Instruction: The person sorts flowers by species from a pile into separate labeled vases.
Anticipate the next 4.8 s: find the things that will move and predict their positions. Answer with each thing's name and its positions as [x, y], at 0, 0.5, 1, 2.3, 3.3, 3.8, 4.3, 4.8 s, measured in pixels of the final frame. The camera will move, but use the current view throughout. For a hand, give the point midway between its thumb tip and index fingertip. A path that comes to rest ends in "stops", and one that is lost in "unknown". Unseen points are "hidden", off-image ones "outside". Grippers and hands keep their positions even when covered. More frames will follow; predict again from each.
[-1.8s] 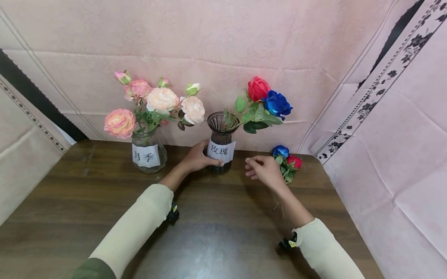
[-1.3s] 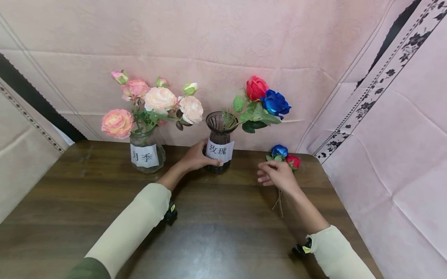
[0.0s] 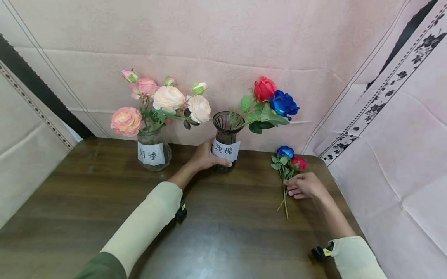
blue rose with leafy stem: [284, 161] [284, 161] [283, 159] [316, 144] [320, 130] [318, 118] [304, 111] [279, 117]
right hand: [283, 184] [279, 187] [276, 179] [280, 152] [273, 131] [270, 120] [255, 119] [239, 123]

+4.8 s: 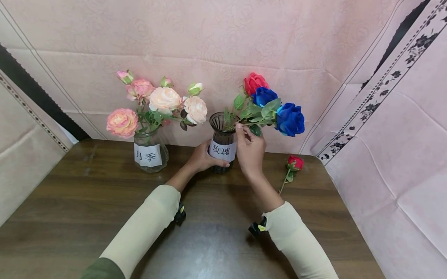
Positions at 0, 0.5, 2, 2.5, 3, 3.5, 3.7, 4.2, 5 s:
blue rose with leafy stem: [276, 117] [285, 121] [261, 119] [257, 121] stops
right hand: [236, 124] [241, 129] [237, 130] [248, 144] [261, 160] [278, 168] [282, 173] [284, 185] [279, 182]

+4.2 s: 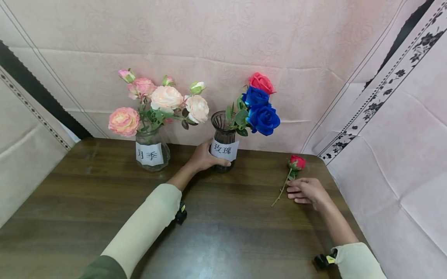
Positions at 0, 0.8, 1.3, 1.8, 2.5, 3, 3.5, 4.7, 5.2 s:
small red rose with stem: [292, 170] [290, 165] [295, 157] [299, 155] [303, 143] [303, 132] [305, 124] [286, 109] [265, 107]
right hand: [286, 185] [281, 181] [277, 174] [280, 168] [279, 155] [276, 140] [276, 127] [253, 120] [237, 128]

